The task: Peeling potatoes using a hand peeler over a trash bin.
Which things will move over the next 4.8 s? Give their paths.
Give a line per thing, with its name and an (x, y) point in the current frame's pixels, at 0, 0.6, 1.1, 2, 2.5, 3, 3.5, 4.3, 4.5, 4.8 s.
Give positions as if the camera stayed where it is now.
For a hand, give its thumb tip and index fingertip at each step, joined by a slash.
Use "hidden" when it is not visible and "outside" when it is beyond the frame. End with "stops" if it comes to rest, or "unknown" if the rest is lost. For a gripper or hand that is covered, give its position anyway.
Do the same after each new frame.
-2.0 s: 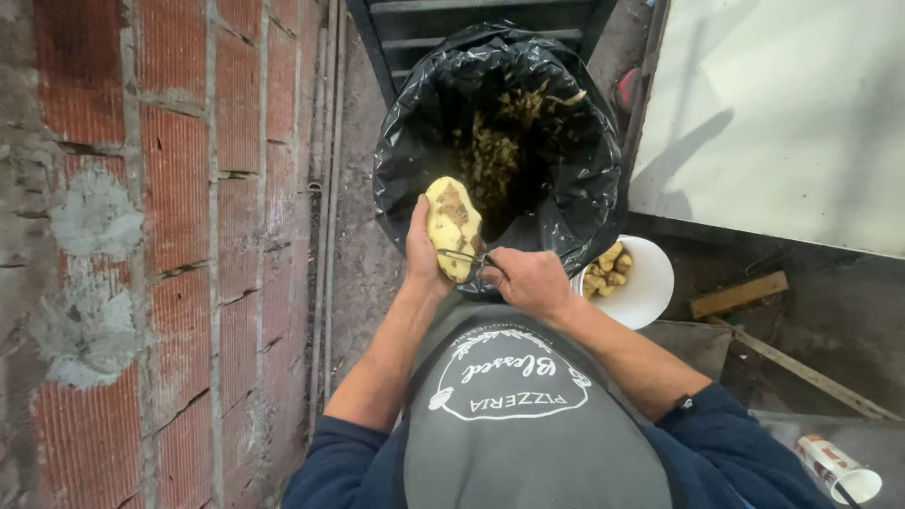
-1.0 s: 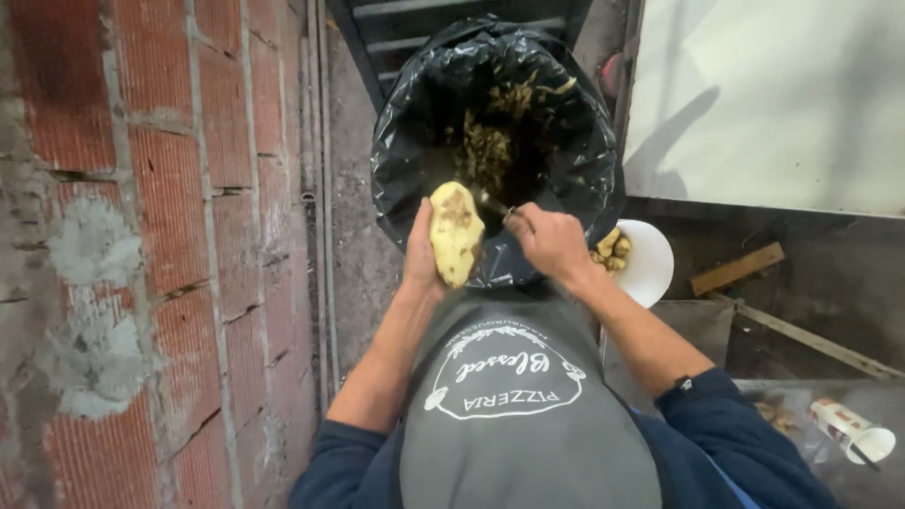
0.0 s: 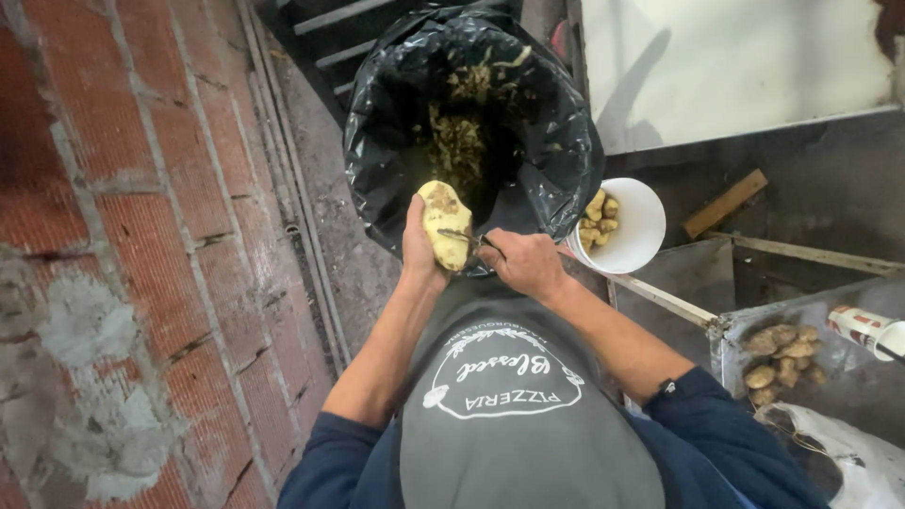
large peeled potato: (447, 223) (403, 214) (400, 222) (390, 226) (393, 214) (404, 222) (393, 209) (398, 210) (401, 209) (389, 211)
metal hand peeler: (474, 240) (469, 220) (467, 214) (460, 208) (450, 215) (451, 219) (456, 202) (454, 205) (446, 217) (471, 188)
left hand: (415, 197)/(452, 198) (381, 190)/(385, 190) (404, 214)/(375, 203) (387, 228)/(361, 218) (424, 224)/(354, 206) (440, 236)/(370, 210) (404, 220)/(358, 202) (388, 206)/(375, 203) (394, 205)/(373, 202) (385, 211)/(358, 203)
right hand: (479, 251)/(496, 248) (479, 229)/(485, 229) (477, 223)/(484, 226) (464, 207)/(468, 218) (451, 222)/(463, 223) (457, 220)/(459, 226) (463, 208)/(468, 219) (453, 210)/(466, 211) (444, 223)/(455, 221) (471, 193)/(474, 194)

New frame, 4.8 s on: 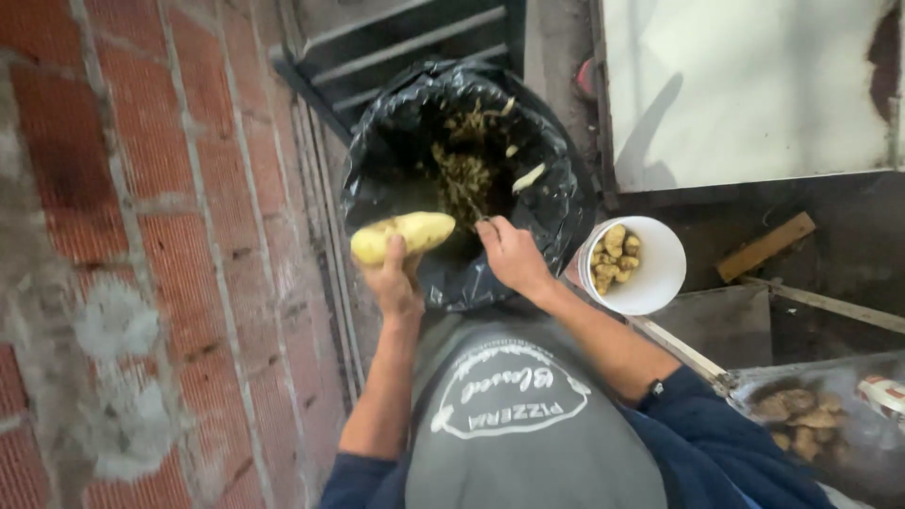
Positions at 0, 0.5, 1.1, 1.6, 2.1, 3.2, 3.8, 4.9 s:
large peeled potato: (402, 236) (413, 244) (438, 265) (446, 273) (448, 267) (454, 267) (464, 256) (464, 256)
metal hand peeler: (482, 219) (496, 232) (461, 272) (466, 250) (482, 242) (494, 259) (516, 222) (492, 182)
left hand: (397, 237)/(374, 227) (369, 238)/(391, 213) (402, 232)/(447, 235) (412, 238)/(455, 245) (411, 236)/(459, 241) (429, 229)/(470, 239) (437, 218)/(481, 235) (418, 242)/(463, 228)
right hand: (481, 224)/(485, 224) (496, 243)/(500, 239) (465, 283)/(476, 274) (468, 258)/(486, 255) (484, 245)/(495, 247) (497, 269)/(501, 253) (523, 234)/(528, 234) (500, 196)/(492, 209)

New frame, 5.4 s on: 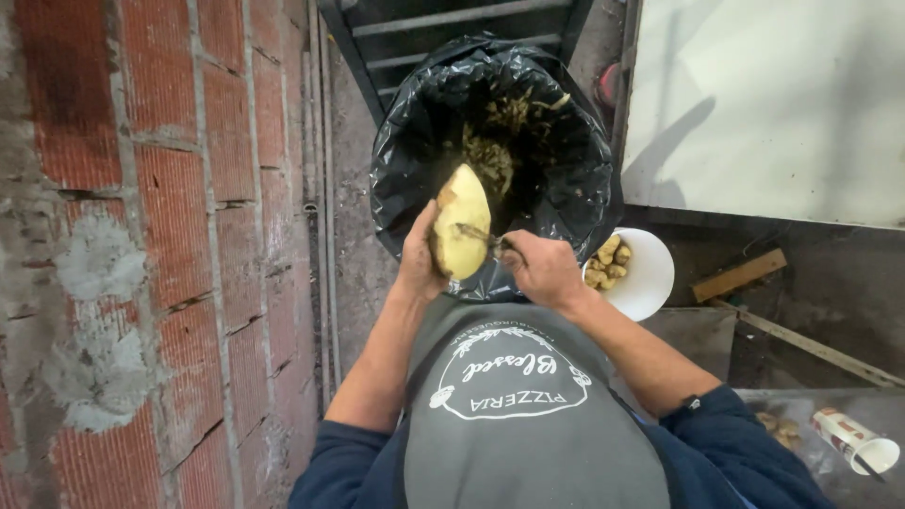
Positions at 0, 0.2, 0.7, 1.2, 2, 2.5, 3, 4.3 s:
large peeled potato: (461, 222) (456, 216) (455, 228) (448, 222) (463, 233) (457, 240) stops
metal hand peeler: (493, 242) (483, 248) (480, 244) (478, 235) (522, 202) (483, 224) (491, 215) (503, 227)
left hand: (431, 204)/(466, 199) (424, 201)/(452, 188) (429, 207)/(452, 199) (422, 208)/(437, 190) (446, 222)/(461, 207) (472, 257)/(455, 211) (473, 261)/(461, 216) (469, 262)/(447, 222)
right hand: (499, 253)/(505, 239) (484, 260)/(494, 250) (482, 257)/(496, 251) (478, 248)/(492, 246) (525, 209)/(531, 208) (482, 233)/(500, 233) (491, 224)/(504, 226) (505, 240)/(512, 239)

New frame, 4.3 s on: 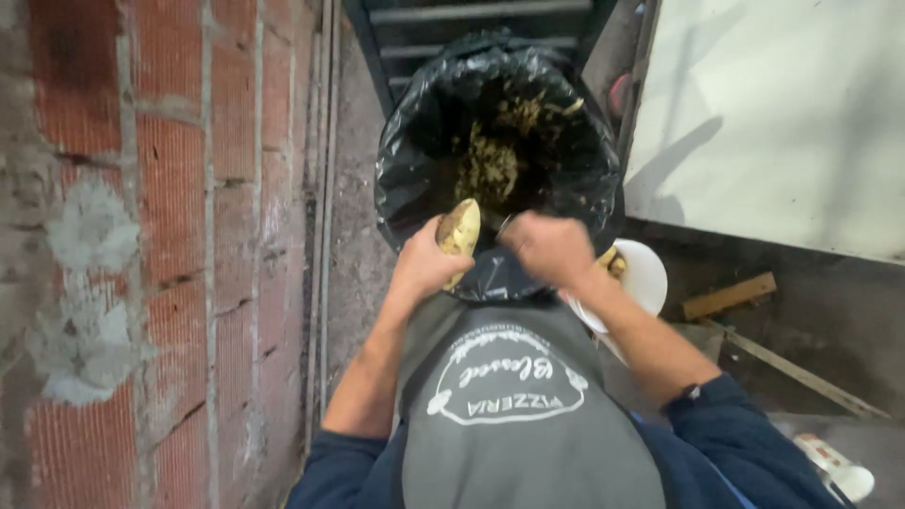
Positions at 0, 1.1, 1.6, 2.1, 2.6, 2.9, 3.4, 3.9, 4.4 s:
large peeled potato: (458, 240) (459, 239) (454, 226) (437, 216) (431, 222) (436, 225) (456, 242) (455, 242) (441, 222)
metal hand peeler: (505, 226) (513, 199) (505, 209) (504, 211) (493, 226) (469, 250) (498, 206) (496, 194) (473, 245)
left hand: (469, 260)/(449, 218) (468, 259)/(449, 213) (466, 258)/(436, 206) (401, 210)/(431, 191) (401, 198)/(442, 208) (413, 196)/(441, 201) (440, 207)/(468, 217) (442, 206)/(470, 217) (422, 190)/(444, 195)
right hand: (506, 239)/(513, 239) (511, 204)/(525, 209) (512, 211)/(514, 213) (515, 217)/(517, 243) (503, 230)/(504, 237) (471, 260)/(479, 247) (498, 216)/(513, 215) (503, 205)/(517, 208) (474, 251)/(485, 238)

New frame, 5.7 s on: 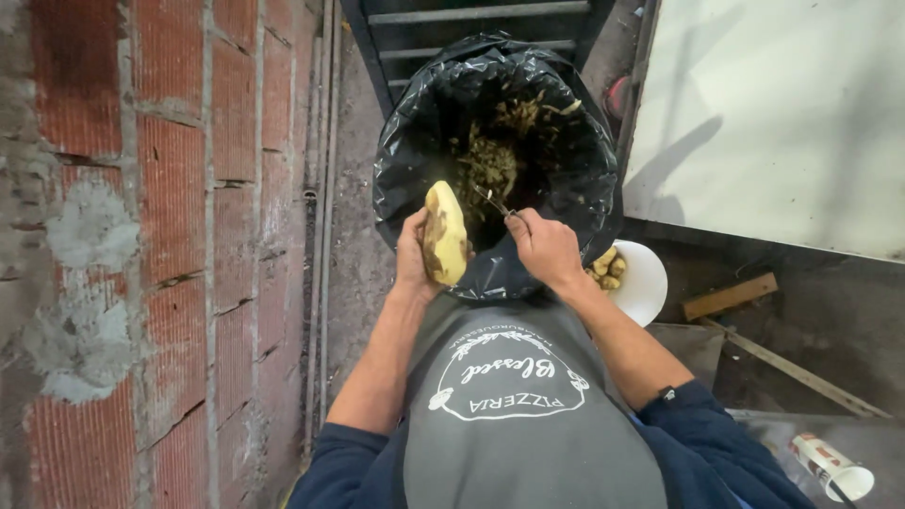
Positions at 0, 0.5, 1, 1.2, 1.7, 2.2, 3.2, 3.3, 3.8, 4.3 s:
large peeled potato: (445, 233) (446, 218) (453, 225) (455, 232) (458, 238) (457, 233) (477, 245) (477, 244) (491, 240) (593, 315)
metal hand peeler: (503, 211) (488, 247) (499, 221) (488, 230) (484, 235) (484, 256) (501, 261) (505, 248) (545, 246) (644, 383)
left hand: (424, 208)/(455, 215) (422, 191)/(457, 206) (426, 199)/(466, 210) (432, 204)/(470, 219) (439, 207)/(476, 229) (434, 208)/(478, 225) (468, 213)/(493, 239) (468, 213)/(491, 240) (510, 271)/(487, 206) (589, 359)/(600, 293)
right hand: (510, 220)/(517, 222) (489, 256)/(497, 249) (501, 230)/(508, 227) (490, 237)/(498, 235) (488, 245)/(498, 238) (492, 267)/(499, 265) (501, 273)/(510, 265) (506, 259)/(519, 253) (551, 255)/(564, 267) (644, 387)/(644, 392)

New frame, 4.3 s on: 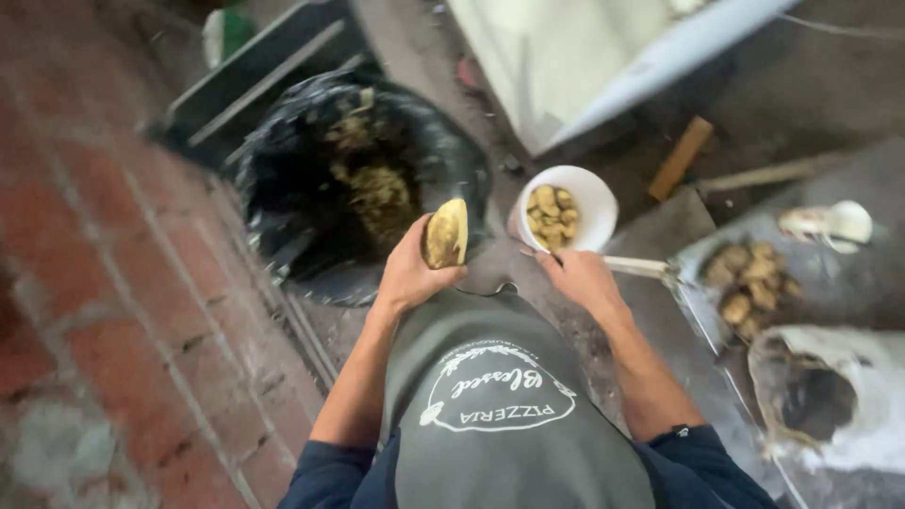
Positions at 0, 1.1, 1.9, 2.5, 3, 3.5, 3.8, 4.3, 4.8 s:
large peeled potato: (445, 235) (685, 193) stops
metal hand peeler: (540, 253) (775, 353) (783, 331) (764, 319) (773, 307) (763, 319) (765, 312) (751, 285) (672, 242)
long unpeeled brown potato: hidden hidden hidden hidden hidden hidden hidden (680, 245) (572, 212)
left hand: (461, 271)/(433, 214) (678, 276)/(667, 235) (759, 285)/(770, 253) (779, 251)/(789, 218) (757, 243)/(768, 210) (723, 242)/(733, 209) (670, 216)/(652, 198) (678, 266)/(670, 221) (561, 193)/(574, 190)
right hand: (539, 257)/(550, 260) (762, 353)/(766, 379) (767, 328)/(771, 346) (760, 317)/(760, 336) (771, 306)/(769, 325) (761, 316)/(760, 334) (758, 308)/(757, 322) (740, 282)/(739, 299) (681, 248)/(668, 241)

